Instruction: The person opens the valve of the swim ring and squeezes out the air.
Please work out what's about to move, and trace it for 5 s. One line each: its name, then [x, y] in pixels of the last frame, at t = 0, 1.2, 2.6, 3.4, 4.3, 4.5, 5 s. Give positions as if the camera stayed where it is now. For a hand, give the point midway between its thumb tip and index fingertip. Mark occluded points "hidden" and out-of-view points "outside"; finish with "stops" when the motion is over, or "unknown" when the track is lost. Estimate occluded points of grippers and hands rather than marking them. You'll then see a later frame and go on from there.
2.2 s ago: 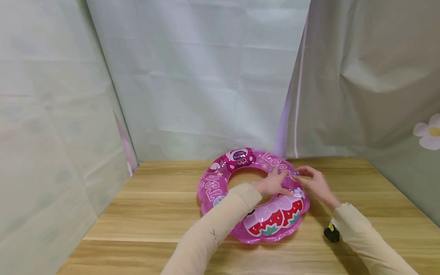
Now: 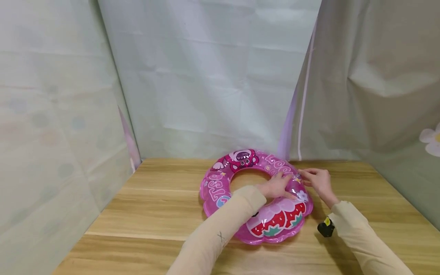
right hand: [294, 171] [294, 171] [292, 172] [294, 170] [297, 168] [299, 166] [305, 158]

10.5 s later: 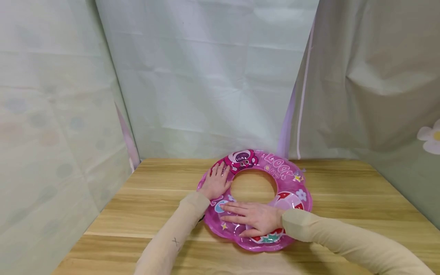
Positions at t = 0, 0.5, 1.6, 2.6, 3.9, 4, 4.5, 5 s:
right hand: [224, 229] [225, 228] [222, 234] stops

